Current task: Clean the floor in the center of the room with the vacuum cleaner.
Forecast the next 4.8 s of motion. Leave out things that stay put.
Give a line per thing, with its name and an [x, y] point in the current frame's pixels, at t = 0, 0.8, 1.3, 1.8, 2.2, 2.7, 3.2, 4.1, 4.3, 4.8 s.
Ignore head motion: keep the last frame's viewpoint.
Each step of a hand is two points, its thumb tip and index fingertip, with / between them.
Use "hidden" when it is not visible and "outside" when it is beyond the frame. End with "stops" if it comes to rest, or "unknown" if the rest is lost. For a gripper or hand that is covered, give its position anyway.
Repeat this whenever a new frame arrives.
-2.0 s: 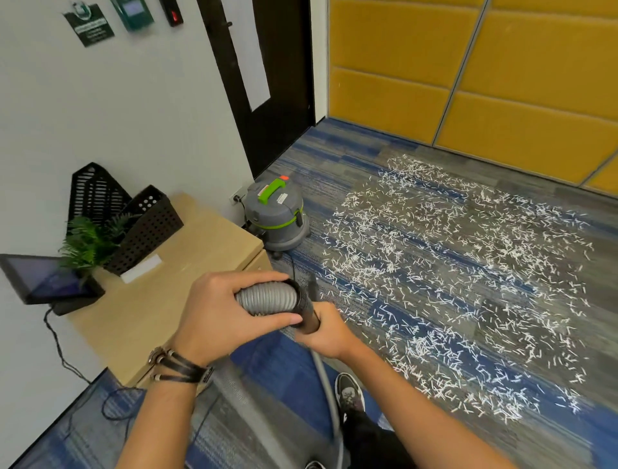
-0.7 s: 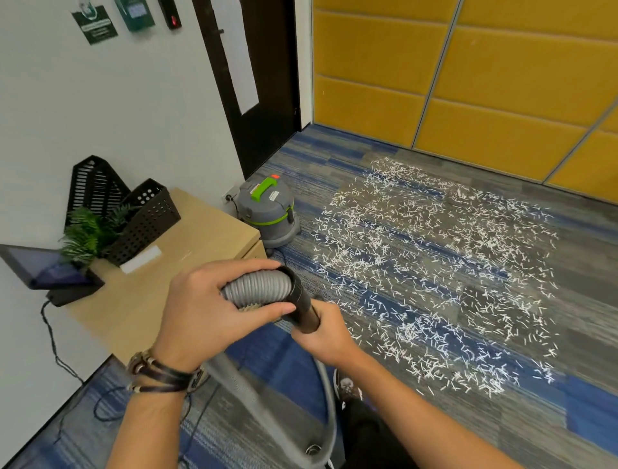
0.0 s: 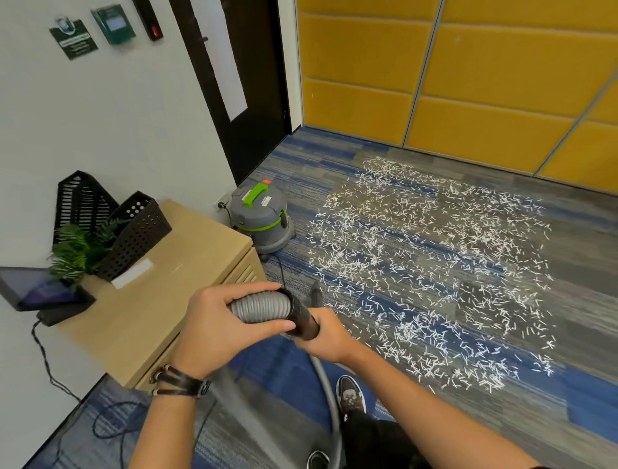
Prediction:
vacuum wand with black handle and grey hose: [303, 317] [341, 379] [398, 442] outside outside outside outside outside outside outside
left hand: [292, 330]/[283, 289] [341, 414]/[324, 350] outside/[395, 426] outside outside outside outside outside outside outside
right hand: [301, 339]/[308, 334] [328, 390]/[333, 390] [374, 443]/[384, 445] outside outside outside outside outside outside outside

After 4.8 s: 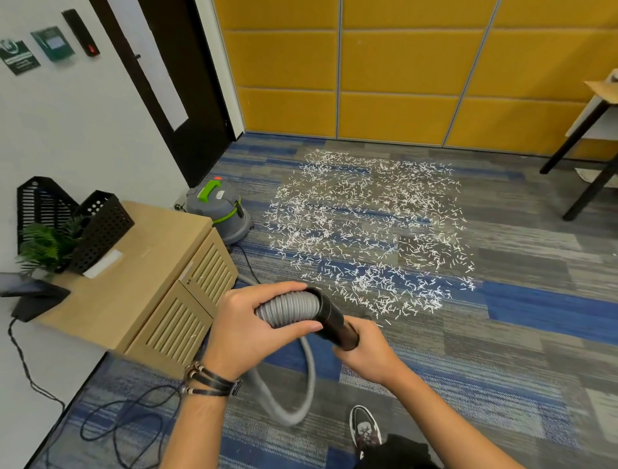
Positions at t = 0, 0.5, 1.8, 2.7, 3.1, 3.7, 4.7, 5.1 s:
vacuum wand with black handle and grey hose: [334, 322] [344, 337] [341, 309] [377, 295] [380, 273] [381, 277] [353, 292] [381, 290]
left hand: [319, 326]/[307, 284] [325, 344]/[315, 300] [330, 312]/[313, 271] [368, 288]/[352, 260] [375, 262]/[357, 235] [381, 262]/[360, 237] [339, 283]/[321, 259] [373, 278]/[354, 259]
right hand: [339, 345]/[343, 346] [350, 363]/[349, 360] [347, 332]/[346, 331] [388, 321]/[391, 317] [384, 302]/[390, 298] [383, 307]/[386, 302] [362, 317]/[363, 314] [388, 315]/[390, 313]

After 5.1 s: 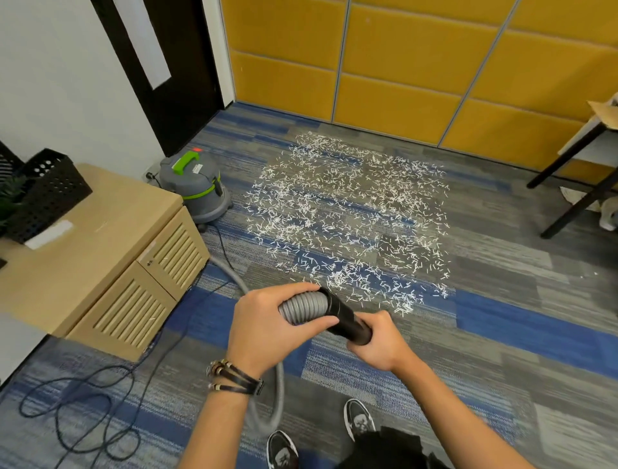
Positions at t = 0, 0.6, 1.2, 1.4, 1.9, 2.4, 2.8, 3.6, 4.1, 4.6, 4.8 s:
vacuum wand with black handle and grey hose: [347, 320] [421, 305] [453, 297] [452, 296] [470, 293] [480, 298] [497, 282] [487, 289] [500, 280] [486, 281] [492, 283]
left hand: [335, 317]/[318, 286] [423, 299]/[399, 268] [459, 289]/[435, 261] [459, 291]/[434, 259] [479, 290]/[457, 261] [495, 294]/[468, 260] [513, 286]/[489, 254] [509, 284]/[483, 254] [514, 281]/[494, 249] [505, 278]/[483, 248] [510, 281]/[492, 246]
right hand: [352, 342]/[354, 340] [419, 330]/[421, 329] [448, 322]/[456, 318] [444, 321]/[455, 317] [465, 315]/[471, 311] [470, 322]/[467, 318] [491, 302]/[493, 301] [471, 315]/[479, 310] [488, 301]/[492, 298] [468, 308]/[480, 302] [472, 308]/[485, 303]

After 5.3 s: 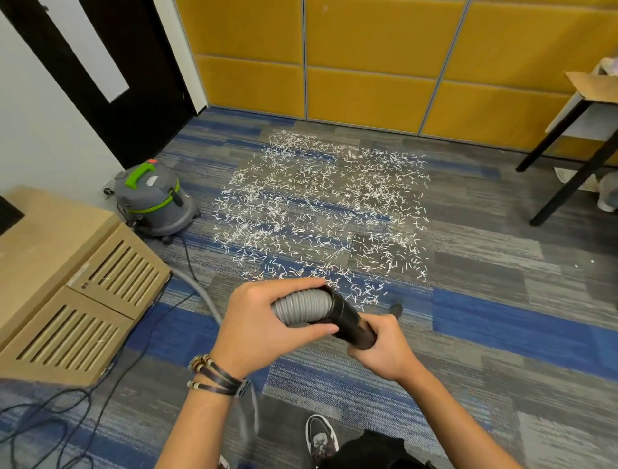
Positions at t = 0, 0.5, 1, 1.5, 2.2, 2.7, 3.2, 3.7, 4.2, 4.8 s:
vacuum wand with black handle and grey hose: [351, 321] [285, 324] [232, 317] [253, 324] [136, 326] [54, 344] [51, 326] [51, 308] [61, 274] [100, 238]
left hand: [335, 328]/[324, 279] [258, 325]/[245, 275] [178, 321]/[175, 276] [213, 324]/[212, 284] [68, 332]/[70, 286] outside outside outside outside [38, 221]/[48, 189]
right hand: [354, 348]/[360, 344] [295, 351]/[299, 345] [257, 342]/[256, 337] [272, 351]/[278, 348] [173, 353]/[179, 344] [104, 367]/[106, 363] [106, 352]/[97, 348] [93, 335]/[97, 330] [103, 302]/[105, 295] [126, 270]/[130, 263]

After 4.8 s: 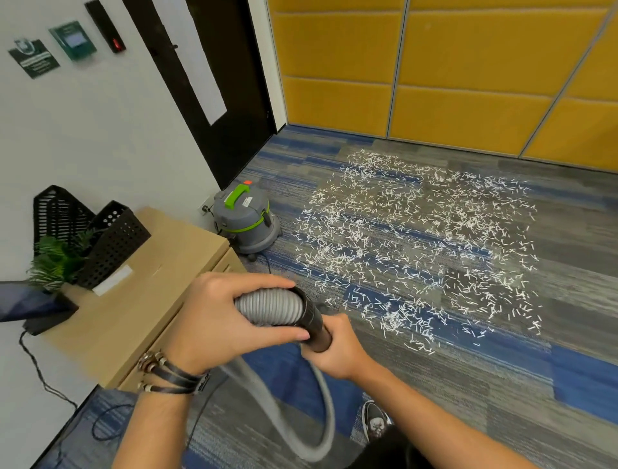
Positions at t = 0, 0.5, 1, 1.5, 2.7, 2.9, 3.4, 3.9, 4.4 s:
vacuum wand with black handle and grey hose: [313, 323] [314, 270] [342, 249] [344, 251] [235, 242] [245, 230] [269, 193] [278, 169] [281, 154]
left hand: [306, 332]/[295, 283] [306, 267]/[293, 229] [345, 233]/[330, 201] [355, 241]/[343, 216] [210, 234]/[213, 214] [221, 216]/[222, 196] [257, 175]/[256, 157] [272, 149]/[270, 137] [275, 136]/[271, 123]
right hand: [307, 342]/[318, 340] [310, 293]/[318, 289] [328, 282]/[340, 278] [323, 278]/[337, 277] [238, 265]/[241, 260] [244, 254]/[251, 255] [266, 225]/[269, 220] [275, 197]/[277, 191] [277, 183]/[275, 169]

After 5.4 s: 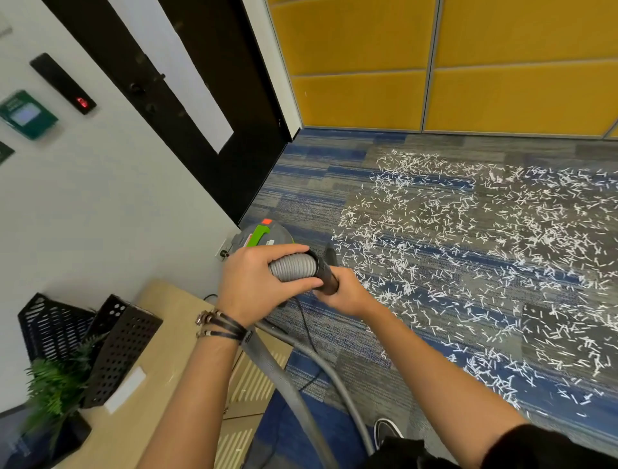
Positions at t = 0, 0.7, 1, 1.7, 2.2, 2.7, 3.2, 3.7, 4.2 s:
vacuum wand with black handle and grey hose: [323, 275] [319, 347] [314, 415] outside [316, 425] outside outside outside outside
left hand: [322, 280]/[309, 246] [312, 371]/[294, 326] outside/[283, 409] outside outside/[280, 421] outside outside outside outside
right hand: [318, 291]/[316, 286] [319, 361]/[321, 357] [311, 420]/[319, 415] [303, 468]/outside [310, 426]/[319, 423] outside outside outside outside

